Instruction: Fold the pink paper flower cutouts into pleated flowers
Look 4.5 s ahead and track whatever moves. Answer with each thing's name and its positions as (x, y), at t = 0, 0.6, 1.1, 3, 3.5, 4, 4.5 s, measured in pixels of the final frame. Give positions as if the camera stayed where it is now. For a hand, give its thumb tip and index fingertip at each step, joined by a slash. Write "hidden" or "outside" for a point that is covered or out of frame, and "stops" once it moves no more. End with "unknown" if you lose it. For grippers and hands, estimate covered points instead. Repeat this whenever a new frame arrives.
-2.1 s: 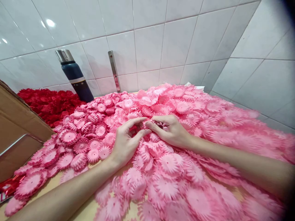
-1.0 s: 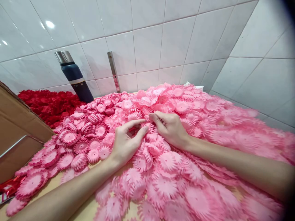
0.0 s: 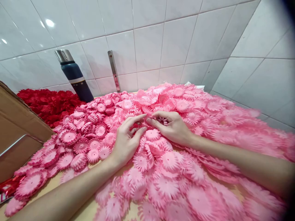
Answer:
pink paper flower cutout stack: (146, 121) (146, 123) (145, 126) (142, 120) (134, 117) stops
left hand: (146, 128)/(148, 116) (149, 128)/(148, 119) (148, 129)/(147, 121) (139, 125)/(142, 118) (133, 120)/(132, 112) (136, 121)/(136, 112) (132, 118)/(135, 112)
right hand: (148, 122)/(146, 122) (147, 123)/(150, 129) (148, 126)/(146, 128) (157, 118)/(149, 123) (143, 103)/(140, 94) (136, 118)/(135, 118) (136, 114)/(146, 119)

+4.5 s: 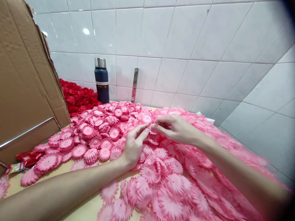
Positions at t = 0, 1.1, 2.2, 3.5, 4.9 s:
left hand: (150, 130)/(153, 125) (155, 134)/(157, 138) (151, 130)/(151, 132) (156, 134)/(154, 130) (157, 133)/(147, 145)
right hand: (154, 128)/(162, 134) (149, 130)/(166, 135) (161, 129)/(158, 130) (159, 138)/(156, 134) (159, 138)/(154, 138)

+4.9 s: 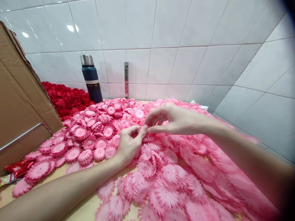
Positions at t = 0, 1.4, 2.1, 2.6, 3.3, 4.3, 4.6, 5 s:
left hand: (149, 127)/(140, 141) (150, 128)/(148, 135) (149, 129)/(149, 132) (148, 127)/(147, 134) (148, 126)/(148, 135) (147, 127)/(147, 131) (151, 130)/(148, 130) (148, 128)/(147, 136)
right hand: (151, 132)/(146, 132) (157, 122)/(153, 129) (154, 120)/(157, 119) (155, 124)/(150, 126) (153, 129)/(153, 137) (152, 122)/(150, 120) (154, 123)/(152, 126) (151, 128)/(146, 131)

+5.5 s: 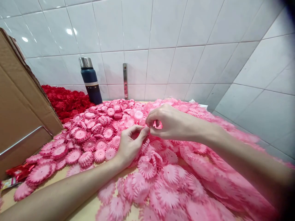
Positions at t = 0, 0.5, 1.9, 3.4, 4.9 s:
left hand: (149, 129)/(150, 134) (147, 127)/(145, 135) (148, 127)/(144, 140) (148, 127)/(148, 137) (148, 127)/(147, 134)
right hand: (153, 130)/(153, 136) (153, 114)/(153, 119) (150, 131)/(147, 137) (151, 125)/(150, 124) (149, 122)/(149, 127)

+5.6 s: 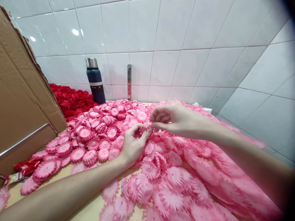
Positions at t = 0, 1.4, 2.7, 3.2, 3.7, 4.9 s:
left hand: (153, 129)/(152, 132) (152, 127)/(152, 137) (154, 130)/(153, 130) (151, 129)/(148, 134) (154, 130)/(153, 130) (170, 155)/(170, 165)
right hand: (153, 126)/(152, 127) (159, 124)/(156, 127) (154, 121)/(155, 125) (156, 112)/(159, 117) (154, 125)/(152, 123) (123, 127)/(116, 129)

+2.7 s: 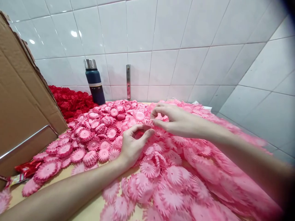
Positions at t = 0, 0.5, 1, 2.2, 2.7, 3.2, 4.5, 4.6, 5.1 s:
pleated pink paper flower stack: hidden hidden hidden hidden hidden (125, 131) (137, 107) (139, 109) (148, 127)
left hand: (153, 130)/(152, 129) (150, 129)/(148, 133) (154, 130)/(152, 130) (169, 154)/(170, 164) (168, 154)/(168, 161) (166, 153)/(166, 162) (154, 133)/(152, 137) (152, 132)/(147, 133) (151, 130)/(148, 123)
right hand: (153, 121)/(155, 125) (155, 112)/(158, 116) (153, 125)/(151, 122) (123, 127)/(116, 129) (121, 129)/(119, 128) (127, 133)/(122, 131) (138, 112)/(138, 110) (141, 112)/(139, 112) (158, 123)/(151, 109)

